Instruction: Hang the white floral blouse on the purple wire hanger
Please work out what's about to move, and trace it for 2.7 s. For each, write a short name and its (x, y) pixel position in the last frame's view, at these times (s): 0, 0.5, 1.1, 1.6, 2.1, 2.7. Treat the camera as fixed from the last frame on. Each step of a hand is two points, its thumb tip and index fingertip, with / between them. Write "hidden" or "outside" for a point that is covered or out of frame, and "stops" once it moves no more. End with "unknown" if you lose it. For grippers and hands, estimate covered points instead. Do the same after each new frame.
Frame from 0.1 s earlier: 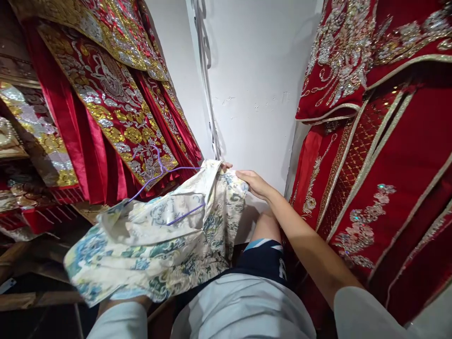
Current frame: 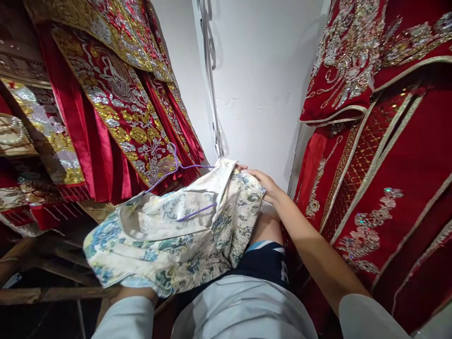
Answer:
white floral blouse: (185, 234) (231, 190) (224, 197) (224, 210) (211, 204) (215, 202)
purple wire hanger: (182, 179) (234, 133) (214, 154) (217, 160) (219, 161) (218, 152)
right hand: (246, 171)/(241, 173) (291, 148)/(289, 151) (271, 153)/(269, 158) (275, 190)/(281, 187) (221, 218)/(230, 229) (218, 164)/(218, 161)

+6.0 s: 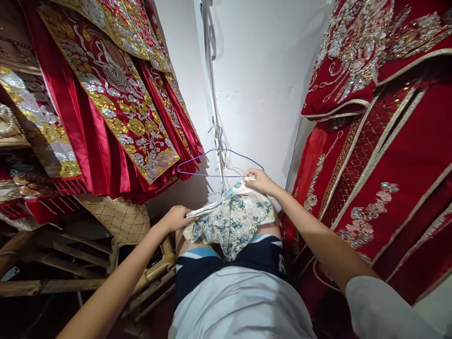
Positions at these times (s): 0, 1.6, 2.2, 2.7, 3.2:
white floral blouse: (230, 218) (218, 211) (228, 203) (237, 194) (230, 197)
purple wire hanger: (220, 161) (229, 161) (221, 157) (221, 153) (224, 152)
left hand: (200, 220)/(190, 221) (200, 159)/(199, 161) (195, 161)/(191, 165) (191, 161)/(194, 163) (184, 164)/(186, 167)
right hand: (245, 186)/(244, 181) (243, 186)/(242, 180) (262, 173)/(263, 172) unknown

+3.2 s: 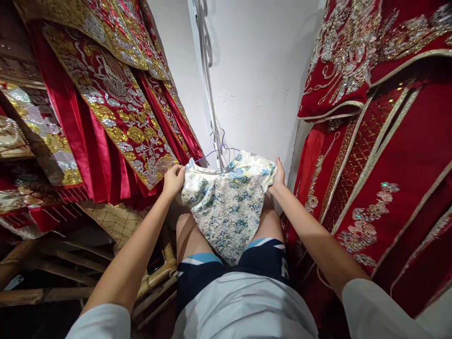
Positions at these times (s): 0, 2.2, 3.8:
white floral blouse: (230, 200) (210, 209) (214, 201)
purple wire hanger: (222, 155) (216, 168) (218, 159)
right hand: (269, 152)/(255, 160) (223, 217)/(232, 222) (225, 165)/(224, 167)

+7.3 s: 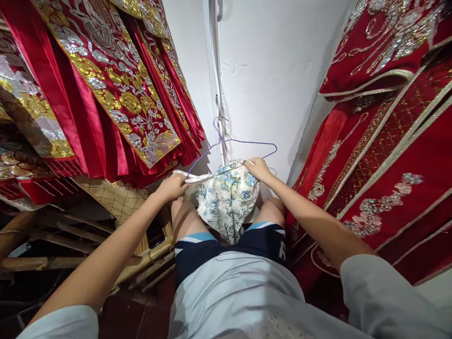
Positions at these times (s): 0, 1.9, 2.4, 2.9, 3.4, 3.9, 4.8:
white floral blouse: (226, 196) (221, 171) (181, 198) (223, 170) (226, 177) (216, 172) (218, 171)
purple wire hanger: (226, 151) (193, 125) (190, 140) (236, 113) (223, 127) (226, 129) (217, 131)
left hand: (189, 185)/(187, 186) (178, 143)/(178, 146) unknown
right hand: (245, 163)/(253, 168) (255, 116)/(244, 122) (239, 149)/(237, 154) (272, 126)/(272, 134) (278, 160)/(280, 158) (229, 181)/(231, 191) (230, 129)/(228, 127)

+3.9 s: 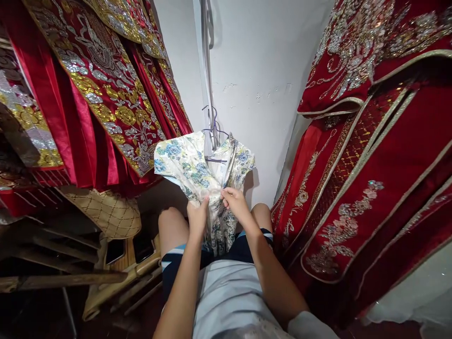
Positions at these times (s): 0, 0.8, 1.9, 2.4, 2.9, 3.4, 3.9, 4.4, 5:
white floral blouse: (208, 181) (211, 179) (210, 179) (226, 201) (224, 226) (215, 208) (211, 201) (210, 194) (212, 194)
left hand: (210, 196)/(204, 191) (225, 209)/(228, 212) unknown
right hand: (221, 189)/(223, 199) (221, 140)/(220, 139) (219, 182)/(220, 188) (234, 188)/(237, 196) (218, 199)/(214, 198) (223, 156)/(221, 159) (233, 158)/(238, 162) (232, 161)/(238, 165) (237, 158)/(238, 150)

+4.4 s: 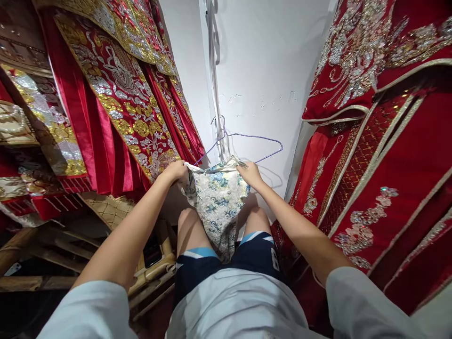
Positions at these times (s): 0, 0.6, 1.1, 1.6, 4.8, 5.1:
white floral blouse: (218, 200) (219, 200) (232, 191) (228, 193) (213, 196) (210, 191)
purple wire hanger: (230, 147) (226, 148) (223, 139) (223, 144) (221, 148) (221, 149)
left hand: (189, 166)/(189, 168) (197, 153)/(199, 154) (188, 156)/(189, 156) (182, 161)/(183, 162) (199, 204)/(210, 201) (224, 214)/(219, 201)
right hand: (238, 167)/(245, 172) (244, 164)/(245, 157) unknown

